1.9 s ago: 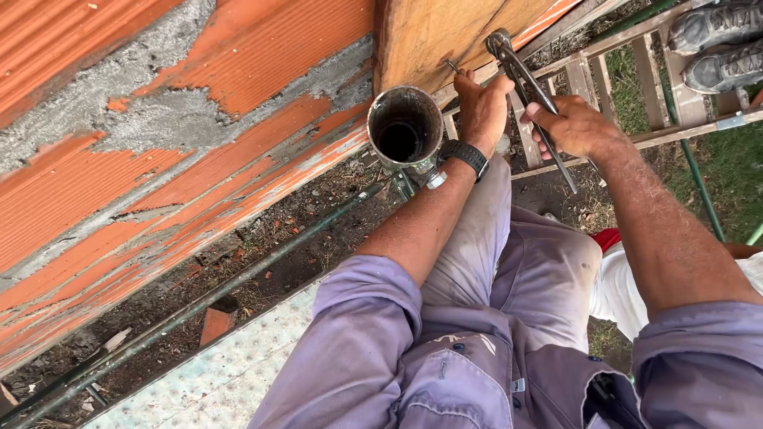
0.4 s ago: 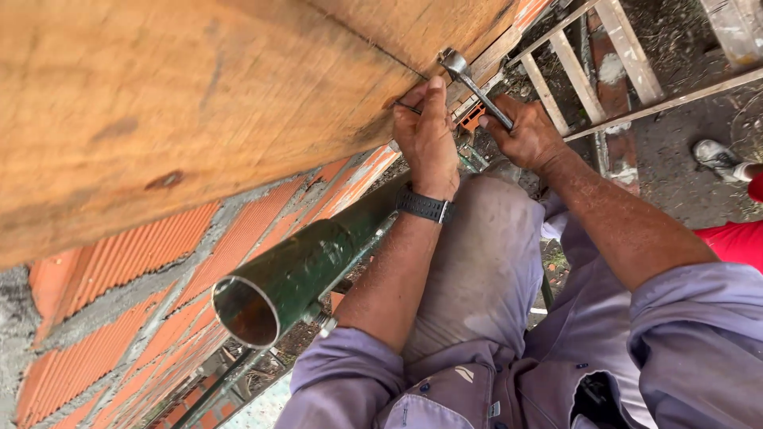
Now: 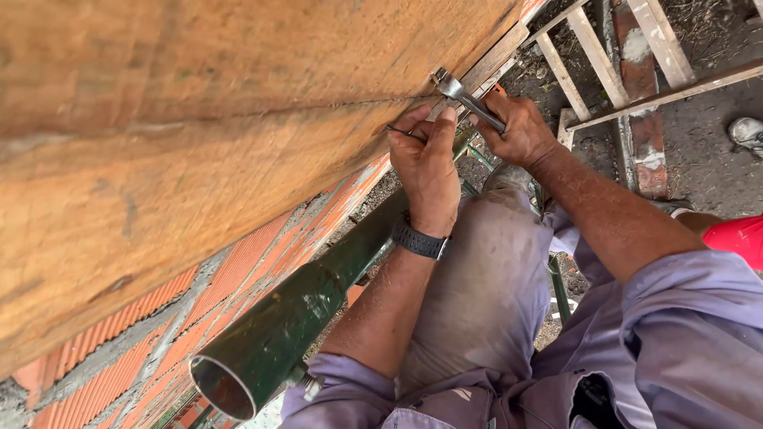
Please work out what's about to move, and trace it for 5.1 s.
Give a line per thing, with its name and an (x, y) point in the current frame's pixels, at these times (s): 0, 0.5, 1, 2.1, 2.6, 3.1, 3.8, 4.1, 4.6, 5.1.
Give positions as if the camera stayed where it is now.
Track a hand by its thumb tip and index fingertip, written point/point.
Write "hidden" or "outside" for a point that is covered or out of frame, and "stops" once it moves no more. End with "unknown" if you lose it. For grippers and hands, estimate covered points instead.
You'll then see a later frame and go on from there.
long steel pincers: (475, 106) (470, 107) (498, 133) (521, 154) (525, 151) (485, 114) (468, 113) (471, 110) (473, 105) (470, 95)
bent dark tie wire: (407, 133) (400, 132) hidden hidden hidden (405, 141) (413, 145) stops
left hand: (448, 110)/(427, 108) (427, 110)/(423, 116) (421, 102)/(448, 121) (451, 100)/(437, 107) (461, 114)/(434, 112) (472, 129)/(433, 121) (463, 137)/(424, 120) (458, 154)/(419, 139) (531, 186)/(503, 157) (514, 163)/(530, 122)
right hand: (472, 115)/(486, 120) (476, 109)/(476, 106) (515, 170)/(530, 169) (517, 181)/(551, 149) (512, 169)/(545, 186) (494, 136)/(509, 142) (471, 114)/(471, 114) (475, 110)/(477, 111) (483, 114)/(486, 108) (510, 153)/(524, 130)

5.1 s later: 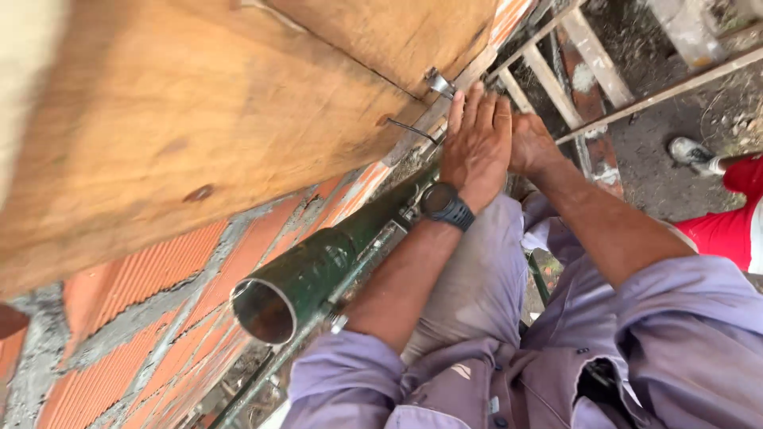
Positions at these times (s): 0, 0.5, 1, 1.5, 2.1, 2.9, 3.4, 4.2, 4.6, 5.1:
long steel pincers: (449, 92) (460, 79) (532, 124) (526, 128) (512, 128) (504, 139) (500, 129) (495, 121) (475, 122) (460, 118)
left hand: (492, 141)/(502, 105) (517, 117)/(514, 134) (518, 108)/(519, 126) (428, 314)/(429, 293) (512, 289)/(497, 189) (529, 129)/(516, 140) (517, 115)/(510, 127) (509, 249)/(505, 201) (346, 239)/(367, 225) (397, 148)/(407, 121)
right hand: (486, 145)/(496, 126) (543, 154)/(552, 152) (543, 156)/(563, 166) (515, 153)/(557, 179) (521, 155)/(559, 169) (520, 165)/(531, 146) (512, 160)/(541, 128) (515, 166)/(539, 178) (495, 152)/(503, 154) (473, 135)/(482, 134)

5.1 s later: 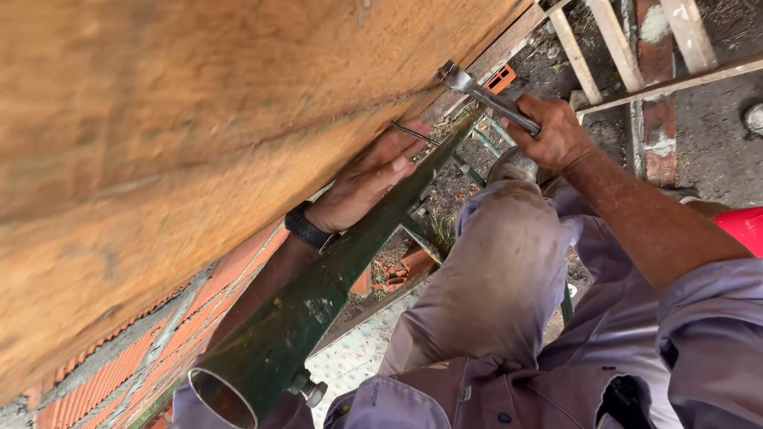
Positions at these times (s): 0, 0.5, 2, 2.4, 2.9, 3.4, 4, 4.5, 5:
long steel pincers: (491, 101) (491, 101) (495, 92) (497, 89) (503, 89) (509, 95) (532, 134) (575, 133) (542, 139)
bent dark tie wire: (416, 133) (412, 137) (387, 150) (387, 150) (388, 145) (377, 148) (384, 139) stops
left hand: (404, 161)/(421, 121) (418, 126)/(433, 149) (357, 193)/(397, 205) (425, 269)/(429, 287) (416, 153)/(396, 169) (406, 139)/(395, 136) (488, 105)/(490, 81) (505, 86)/(498, 50) (470, 102)/(515, 104)
right hand: (506, 124)/(517, 123) (509, 119)/(513, 113) (526, 105)/(533, 101) (527, 110)/(529, 99) (531, 103)/(537, 107) (527, 113)/(540, 111) (554, 166)/(566, 153) (627, 206)/(658, 223) (568, 185)/(589, 208)

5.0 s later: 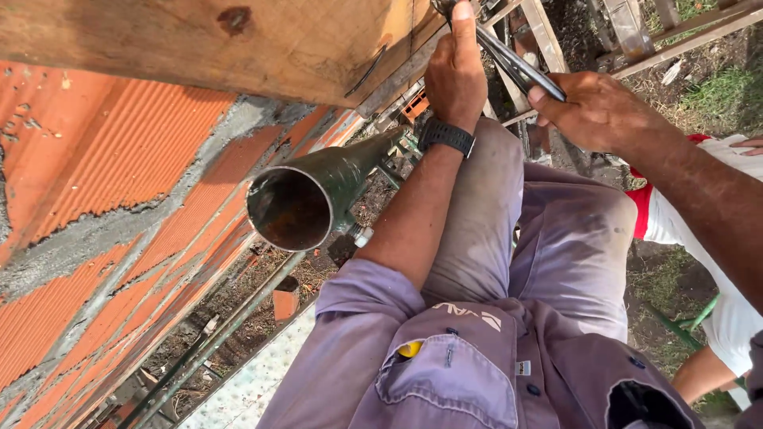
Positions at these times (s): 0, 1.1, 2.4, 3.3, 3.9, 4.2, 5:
long steel pincers: (507, 60) (464, 47) (456, 65) (490, 62) (494, 85) (462, 93) (473, 108)
left hand: (458, 19)/(479, 43) (492, 41)/(479, 50) (484, 64)/(471, 69) (529, 61)/(518, 77) (515, 59)/(509, 87) (483, 74)/(468, 99) (488, 74)/(464, 118)
right hand: (530, 90)/(541, 119) (483, 83)/(468, 51) (467, 110)/(479, 114) (508, 103)/(527, 115) (484, 155)/(507, 149) (439, 162)/(449, 166) (467, 165)/(448, 153)

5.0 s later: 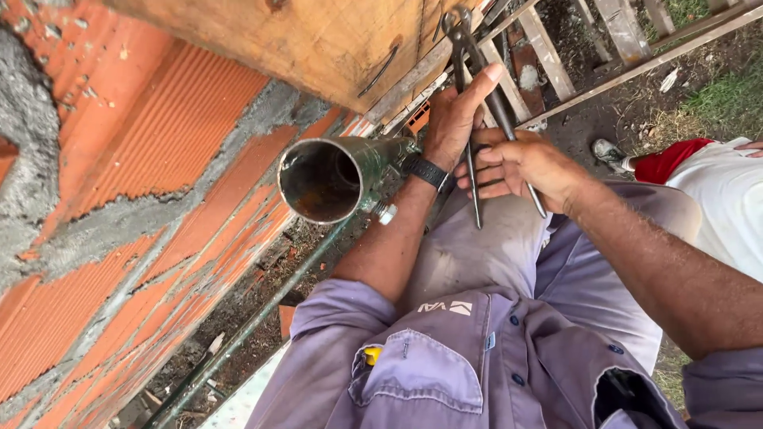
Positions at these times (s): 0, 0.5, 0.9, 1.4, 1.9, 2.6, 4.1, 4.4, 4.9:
long steel pincers: (484, 105) (507, 120) (611, 107) (579, 96) (485, 164) (456, 127) (420, 120) (416, 116) (414, 111)
left hand: (498, 70)/(476, 114) (507, 82)/(510, 118) (452, 158)/(426, 181) (400, 184)/(403, 194) (409, 190)/(406, 198) (435, 187)/(441, 194) (410, 200)/(420, 180) (403, 189)/(412, 174) (422, 214)/(419, 193)
right hand: (479, 160)/(460, 150) (507, 144)/(501, 134) (595, 116)/(581, 121) (565, 103)/(553, 107) (499, 110)/(487, 117) (442, 155)/(442, 134) (397, 138)/(412, 112) (381, 144)/(424, 103) (385, 139)/(424, 103)

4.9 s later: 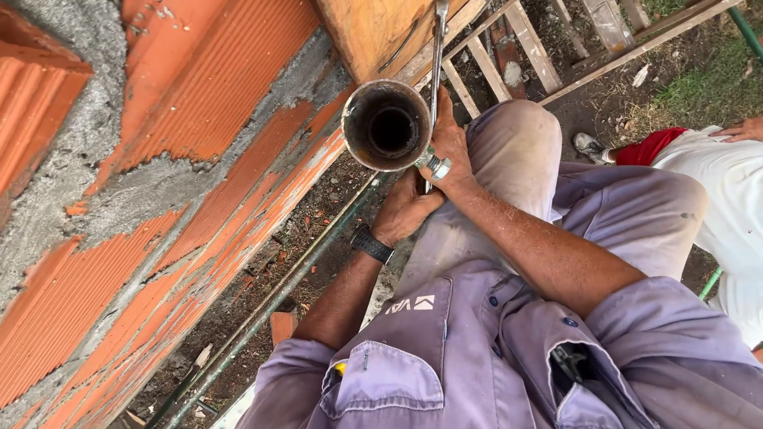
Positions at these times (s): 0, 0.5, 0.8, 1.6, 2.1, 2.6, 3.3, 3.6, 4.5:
long steel pincers: (435, 83) (438, 79) (446, 80) (483, 88) (483, 84) (492, 79) (465, 92) (465, 91) (521, 85)
left hand: (447, 187)/(440, 168) (453, 181)/(452, 170) (463, 189)/(457, 198) (510, 162)/(519, 164) (486, 166)/(473, 180) (480, 99)/(484, 107) (466, 78)/(475, 93) (478, 85)/(476, 91) (538, 104)/(515, 103)
right hand: (405, 114)/(442, 77) (405, 120)/(449, 83) (435, 130)/(449, 111) (473, 130)/(483, 77) (476, 132)/(478, 76) (491, 109)/(485, 93) (450, 121)/(443, 115) (465, 120)/(458, 122) (526, 70)/(473, 106)

